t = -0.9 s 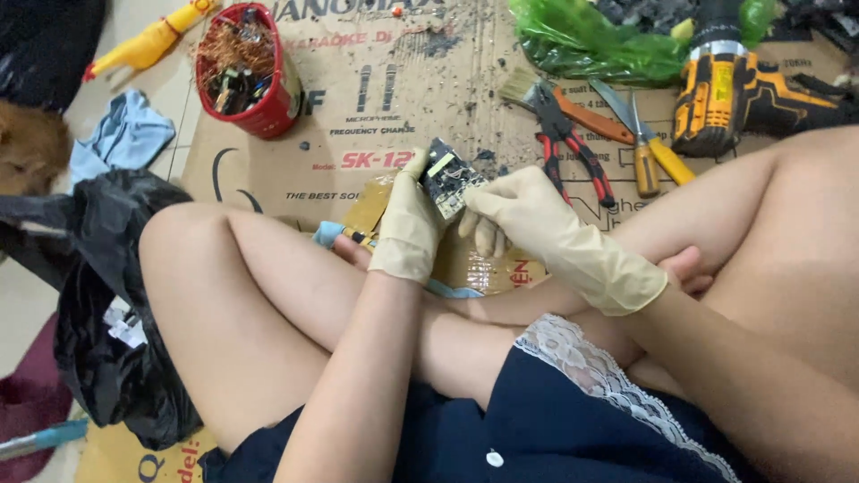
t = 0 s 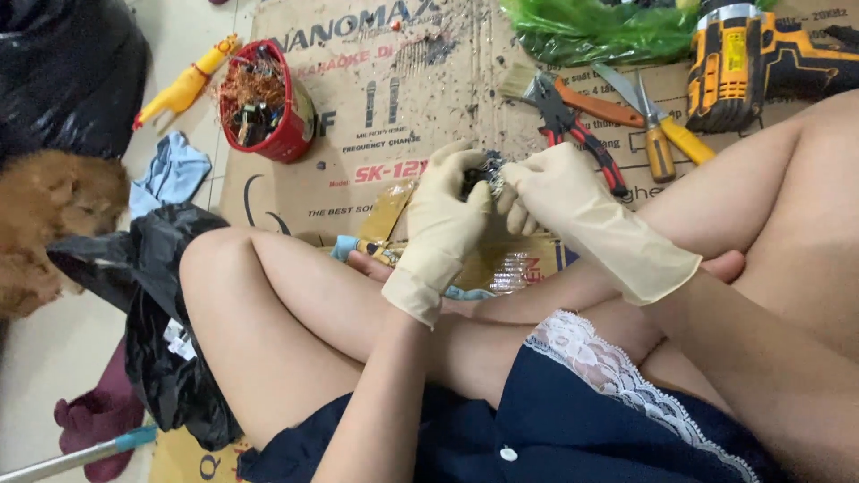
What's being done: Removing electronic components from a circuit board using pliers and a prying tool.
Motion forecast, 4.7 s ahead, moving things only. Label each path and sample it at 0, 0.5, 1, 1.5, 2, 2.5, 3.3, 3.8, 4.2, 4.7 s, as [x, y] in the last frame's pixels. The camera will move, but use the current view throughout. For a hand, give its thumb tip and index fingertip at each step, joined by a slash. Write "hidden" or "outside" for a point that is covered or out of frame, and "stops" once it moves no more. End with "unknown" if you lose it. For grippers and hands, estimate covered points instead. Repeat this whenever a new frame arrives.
black circuit board with components: [483, 177] [471, 176] [456, 165] [463, 174] [461, 175] [459, 176] [472, 164] [461, 162] [451, 167] [455, 167]
left hand: [484, 187]/[485, 159] [510, 192]/[516, 178] [512, 184]/[507, 184] [480, 161]/[483, 165] [459, 146]/[466, 158] [414, 161]/[410, 143] [457, 169]/[506, 181] [474, 145]/[491, 154] [468, 160]/[481, 161] [478, 162]/[487, 163]
right hand: [510, 174]/[504, 204] [508, 181]/[520, 213] [505, 134]/[509, 200] [488, 149]/[495, 190] [462, 160]/[479, 198] [478, 156]/[486, 190] [492, 145]/[498, 174] [472, 169]/[479, 188] [480, 175]/[494, 209] [479, 183]/[494, 217]

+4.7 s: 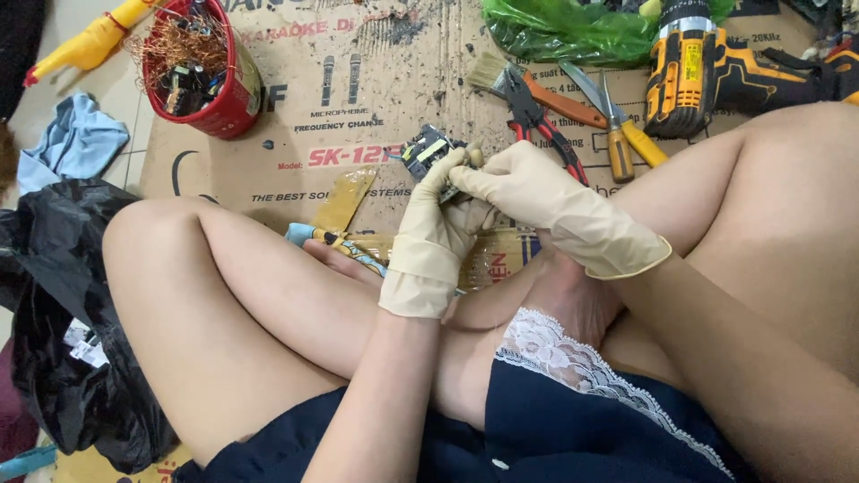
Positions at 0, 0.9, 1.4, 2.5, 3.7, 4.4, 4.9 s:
black circuit board with components: [432, 157] [430, 150] [407, 157] [414, 152] [402, 156] [365, 159] [377, 153]
left hand: [456, 153]/[464, 155] [467, 153]/[470, 143] [458, 135]/[467, 139] [468, 157]/[463, 149] [470, 169]/[455, 172] [435, 161]/[428, 176] [447, 156]/[448, 164]
right hand: [458, 175]/[471, 211] [469, 173]/[481, 191] [446, 199]/[469, 209] [528, 159]/[575, 33] [606, 126]/[612, 117] [606, 116]/[627, 103] [518, 165]/[566, 137]

